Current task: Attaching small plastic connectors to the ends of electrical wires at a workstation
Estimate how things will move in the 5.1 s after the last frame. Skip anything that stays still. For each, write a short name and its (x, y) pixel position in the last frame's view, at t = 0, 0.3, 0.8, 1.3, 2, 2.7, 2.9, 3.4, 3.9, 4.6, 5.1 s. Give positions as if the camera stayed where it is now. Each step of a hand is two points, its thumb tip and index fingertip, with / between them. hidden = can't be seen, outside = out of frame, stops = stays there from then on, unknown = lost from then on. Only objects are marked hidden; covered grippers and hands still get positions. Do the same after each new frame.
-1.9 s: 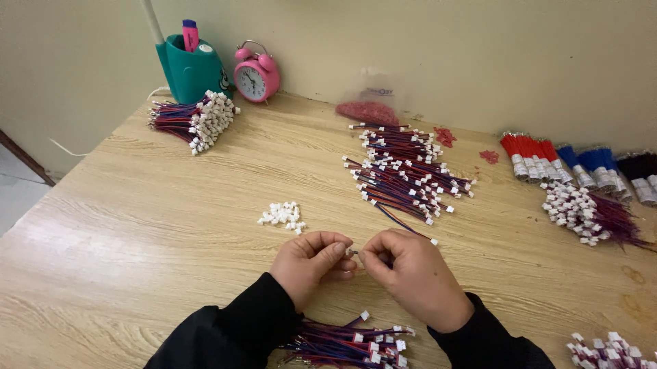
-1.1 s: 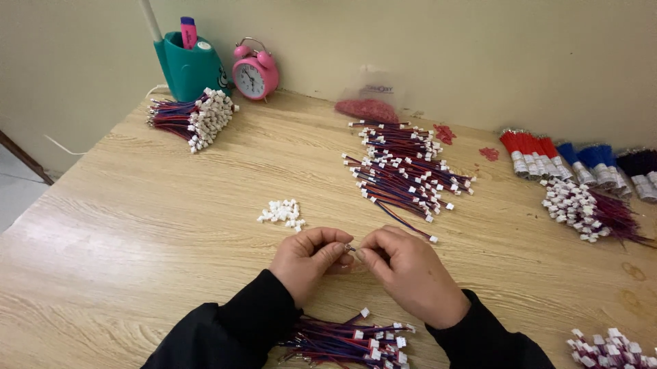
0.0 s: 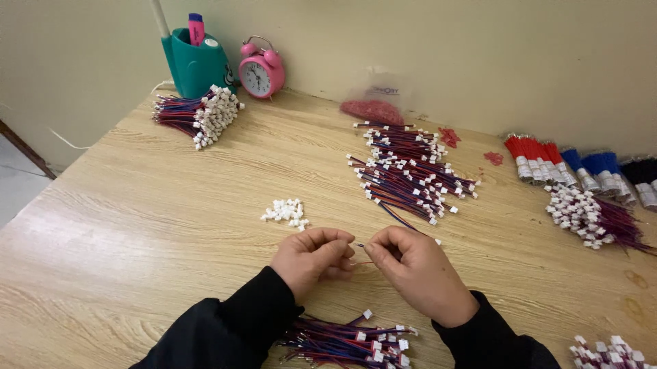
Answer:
right hand: (369, 247)/(370, 256) (368, 249)/(370, 260) (365, 249)/(372, 262) (364, 250)/(368, 262) (366, 250)/(371, 262) (369, 248)/(372, 260) (368, 250)/(373, 263) (368, 251)/(373, 265) stops

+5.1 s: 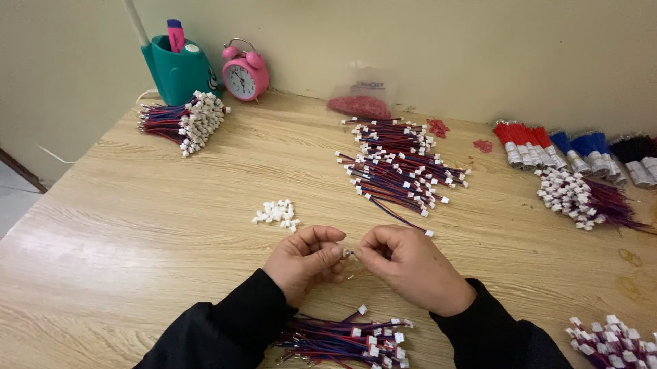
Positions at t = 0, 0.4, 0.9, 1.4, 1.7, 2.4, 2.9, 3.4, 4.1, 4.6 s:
red and blue wire pair with white plug: (355, 256) (355, 257) (352, 257) (348, 244) (348, 244) (351, 242) (350, 243) (346, 245) (413, 214) (413, 214)
small white plastic connector: (345, 252) (346, 251) (345, 254) (337, 241) (337, 242) (337, 243) (338, 245) (340, 246) hidden hidden
red and blue wire pair with white plug: (341, 323) (341, 323) (341, 323) (341, 323) (341, 323) (341, 323) (341, 323) (341, 323) (341, 324) (392, 252)
left hand: (339, 251)/(340, 237) (339, 252)/(340, 237) (341, 255)/(341, 237) (331, 240)/(334, 227) (332, 240)/(333, 227) (334, 243)/(337, 234) (335, 244)/(339, 238) (336, 244)/(339, 239) (349, 264)/(353, 244) (345, 357)/(346, 328)
right hand: (358, 252)/(367, 264) (357, 254)/(365, 265) (352, 253)/(361, 266) (349, 252)/(348, 257) (347, 254)/(351, 255) (352, 249)/(357, 253) (353, 247)/(357, 253) (347, 247)/(351, 250) (358, 316)/(354, 311) (424, 263)/(419, 268)

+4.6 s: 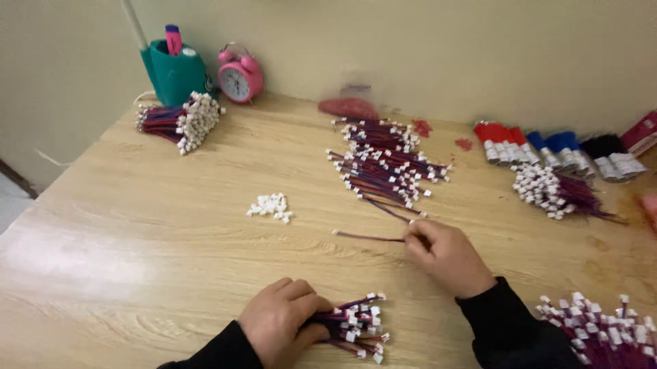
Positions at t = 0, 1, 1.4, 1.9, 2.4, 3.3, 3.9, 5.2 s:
red and blue wire pair with white plug: (376, 238) (348, 243) (336, 227) (336, 229) (335, 231) (336, 235) stops
left hand: (333, 332)/(334, 306) (327, 242)/(328, 249) (325, 231)/(327, 230) (324, 230)/(324, 233) (324, 231)/(326, 231) (326, 227)/(328, 233) (326, 230)/(327, 233) (324, 229)/(323, 236)
right hand: (405, 247)/(401, 251) (364, 243)/(365, 226) (344, 231)/(346, 239) (341, 233)/(345, 241) (340, 235)/(337, 235) (339, 236)/(341, 242) stops

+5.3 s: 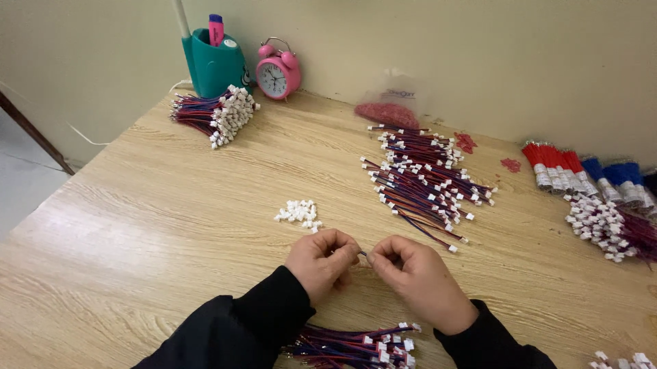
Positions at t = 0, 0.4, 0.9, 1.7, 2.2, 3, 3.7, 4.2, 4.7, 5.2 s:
red and blue wire pair with white plug: (366, 256) (367, 256) (372, 262) (374, 262) (380, 256) (379, 258) (376, 262) (367, 249) stops
left hand: (356, 246)/(354, 255) (357, 246)/(356, 252) (316, 229)/(322, 217) (334, 222)/(325, 225) (357, 242)/(358, 248) (358, 242)/(357, 248) (360, 247)/(357, 256) (348, 234)/(347, 234) (351, 239)/(350, 230) (352, 240)/(351, 232)

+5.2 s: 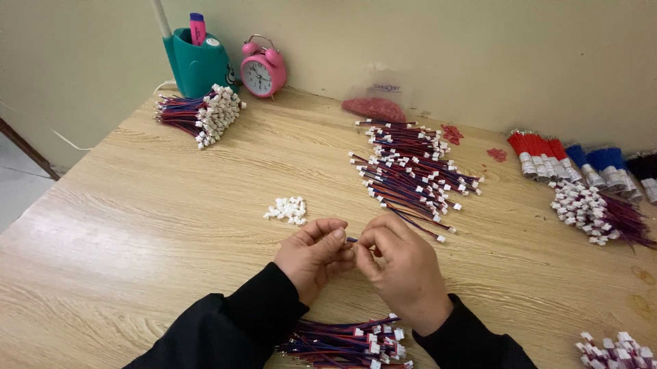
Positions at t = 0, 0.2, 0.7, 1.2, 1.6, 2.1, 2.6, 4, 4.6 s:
red and blue wire pair with white plug: (355, 241) (353, 241) (391, 237) (409, 240) stops
small white plastic connector: (345, 239) (347, 240) (374, 225) stops
red and blue wire pair with white plug: hidden hidden (367, 322) (381, 311) (363, 262) (380, 250) (360, 250) (360, 236) (362, 249)
left hand: (342, 235)/(341, 227) (344, 236)/(343, 228) (348, 239)/(346, 221) (368, 276)/(373, 259) (377, 274)/(373, 245) (346, 247)/(348, 250) (354, 250)/(354, 257) (347, 234)/(345, 240) (351, 242)/(350, 246)
right hand: (362, 243)/(363, 250) (361, 243)/(362, 249) (400, 260)/(392, 243) (412, 308)/(408, 300) (400, 269)/(400, 257) (420, 266)/(421, 255) (360, 250)/(367, 260) (365, 243)/(366, 242) (367, 250)/(365, 254)

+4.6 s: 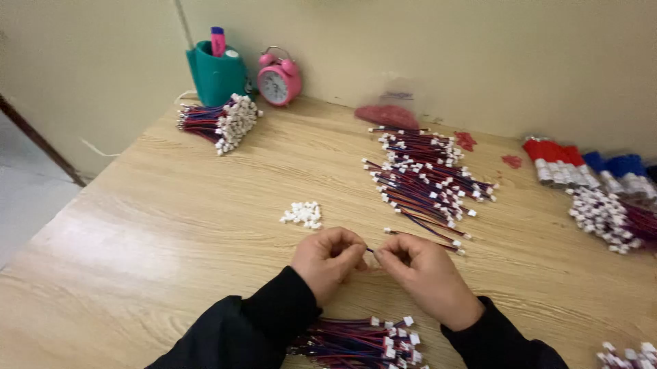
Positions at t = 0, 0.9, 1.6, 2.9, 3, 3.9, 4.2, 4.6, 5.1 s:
left hand: (364, 247)/(363, 251) (325, 227)/(318, 226) (354, 240)/(356, 233) (358, 249)/(365, 241) (358, 249)/(366, 242) (359, 248)/(363, 243) (364, 253)/(365, 255) (364, 250)/(363, 254) (362, 247)/(362, 253)

